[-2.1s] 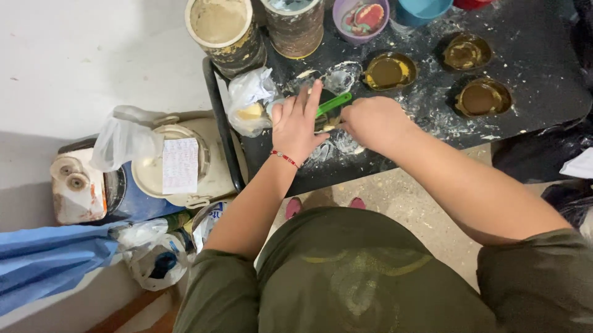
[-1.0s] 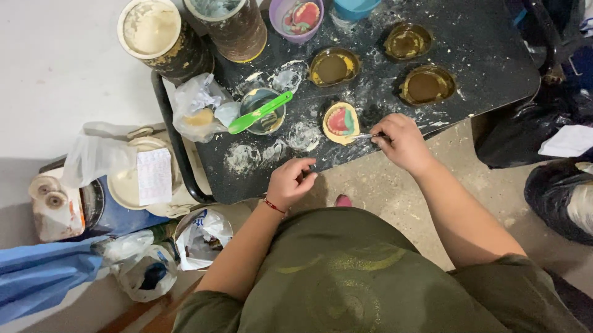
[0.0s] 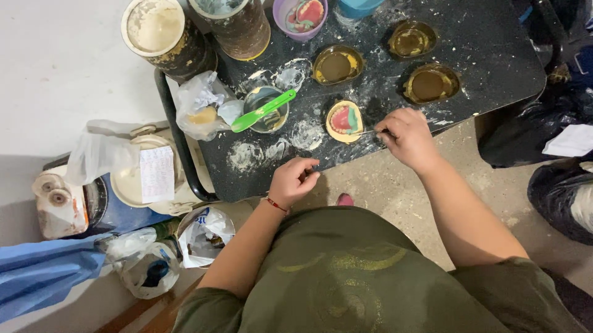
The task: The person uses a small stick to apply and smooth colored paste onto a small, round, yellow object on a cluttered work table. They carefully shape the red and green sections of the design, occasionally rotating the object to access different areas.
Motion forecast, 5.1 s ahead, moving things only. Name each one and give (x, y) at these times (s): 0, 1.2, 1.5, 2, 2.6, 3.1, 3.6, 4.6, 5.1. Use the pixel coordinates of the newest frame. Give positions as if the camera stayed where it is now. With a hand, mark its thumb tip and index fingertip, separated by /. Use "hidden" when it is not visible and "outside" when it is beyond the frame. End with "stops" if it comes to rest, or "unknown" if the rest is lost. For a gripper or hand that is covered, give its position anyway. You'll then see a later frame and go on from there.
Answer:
small metal sculpting spatula: (375, 130) (375, 132) (374, 131) (373, 132) (372, 133) (378, 130) (380, 136) (297, 119) (306, 116)
left hand: (316, 174)/(317, 162) (316, 175)/(316, 165) (316, 175)/(317, 165) (317, 177)/(317, 165) (317, 176)/(318, 165) (317, 176)/(317, 166) (316, 175)/(317, 165) (289, 118)/(263, 68) (292, 119)/(265, 70)
right hand: (380, 135)/(381, 130) (382, 136)/(383, 131) (380, 135)/(380, 131) (379, 136)/(379, 132) (377, 137)/(377, 132) (383, 134)/(384, 130) (386, 141)/(385, 136) (309, 123)/(307, 122) (312, 110)/(310, 105)

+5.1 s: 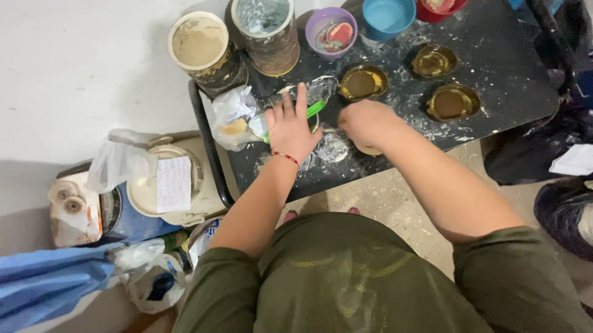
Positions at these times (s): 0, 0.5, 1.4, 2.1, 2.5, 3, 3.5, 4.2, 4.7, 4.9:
small metal sculpting spatula: (336, 130) (421, 135) (402, 127) (399, 134) (398, 140) (386, 160) (314, 133) (402, 147) (395, 148) (394, 155)
left hand: (321, 132)/(300, 85) (369, 171)/(366, 113) (368, 189)/(343, 132) (362, 193)/(342, 141) (358, 198)/(340, 146) (342, 199)/(327, 146) (313, 141)/(297, 91) (355, 161)/(361, 111) (361, 155)/(361, 106) (365, 157)/(363, 109)
right hand: (343, 123)/(339, 119) (424, 136)/(413, 142) (403, 133)/(405, 127) (403, 139)/(402, 133) (403, 145)/(401, 140) (389, 164)/(388, 159) (326, 143)/(326, 141) (402, 156)/(405, 146) (399, 159)/(398, 149) (399, 164)/(397, 155)

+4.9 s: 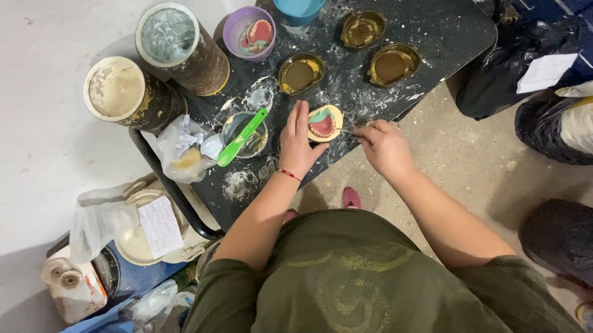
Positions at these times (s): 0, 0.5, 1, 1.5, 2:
small metal sculpting spatula: (354, 133) (346, 146) (265, 140) (278, 133) (399, 51)
left hand: (326, 145)/(305, 101) (316, 159)/(300, 115) (268, 154)/(229, 105) (271, 144)/(237, 103) (280, 147)/(242, 108)
right hand: (361, 141)/(357, 133) (352, 154)/(348, 146) (281, 147)/(275, 139) (289, 142)/(283, 134) (396, 74)/(393, 58)

